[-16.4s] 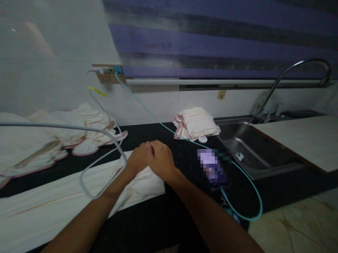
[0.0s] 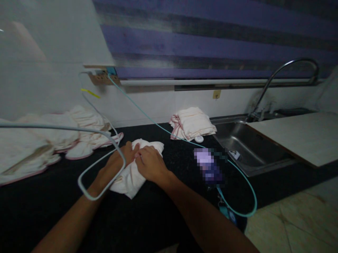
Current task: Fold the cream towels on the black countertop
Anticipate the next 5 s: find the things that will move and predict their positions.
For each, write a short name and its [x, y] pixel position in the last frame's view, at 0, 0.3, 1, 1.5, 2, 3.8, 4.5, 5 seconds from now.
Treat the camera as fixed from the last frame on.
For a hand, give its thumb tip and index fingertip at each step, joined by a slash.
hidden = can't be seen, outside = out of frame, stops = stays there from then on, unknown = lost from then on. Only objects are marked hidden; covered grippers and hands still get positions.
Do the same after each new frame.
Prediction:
cream towel with pink trim: [135, 171] [137, 172] [138, 172] [142, 175] [159, 183] [151, 145] [155, 146] [157, 140]
right hand: [137, 156]/[137, 157] [141, 152]/[141, 154] [144, 150]/[144, 153] [151, 147]/[152, 148] [165, 146]/[166, 150] [160, 135]/[158, 137] [161, 142]/[165, 135] [163, 134]/[171, 123]

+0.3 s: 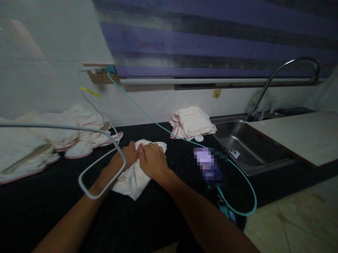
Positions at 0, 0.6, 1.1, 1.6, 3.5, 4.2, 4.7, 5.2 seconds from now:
cream towel with pink trim: [136, 171] [138, 172] [141, 174] [159, 183] [151, 144] [155, 145] [157, 140] [195, 114]
right hand: [141, 151]/[141, 153] [144, 150]/[144, 152] [151, 146]/[152, 148] [165, 145]/[166, 149] [159, 134]/[158, 136] [161, 142]/[165, 134] [162, 133]/[171, 122] [200, 110]/[203, 108]

